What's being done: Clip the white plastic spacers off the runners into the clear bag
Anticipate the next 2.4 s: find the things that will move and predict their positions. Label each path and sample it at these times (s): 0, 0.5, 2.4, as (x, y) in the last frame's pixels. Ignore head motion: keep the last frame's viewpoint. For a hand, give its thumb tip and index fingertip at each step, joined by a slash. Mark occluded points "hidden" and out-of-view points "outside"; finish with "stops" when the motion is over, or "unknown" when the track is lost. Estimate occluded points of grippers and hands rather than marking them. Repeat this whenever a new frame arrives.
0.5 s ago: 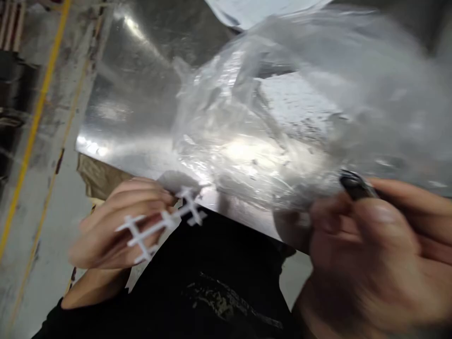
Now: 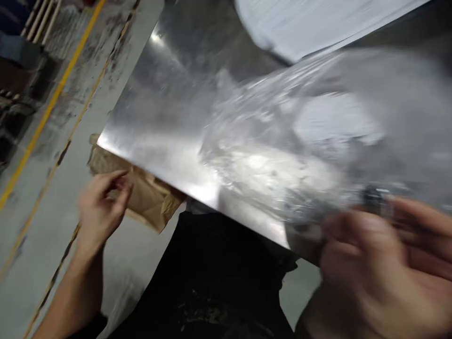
metal nail clipper: hidden (329, 230) (361, 214)
clear plastic bag: (328, 141) (271, 143) (382, 147)
left hand: (128, 193)/(117, 173) (403, 38)/(286, 43) (290, 204)/(334, 225)

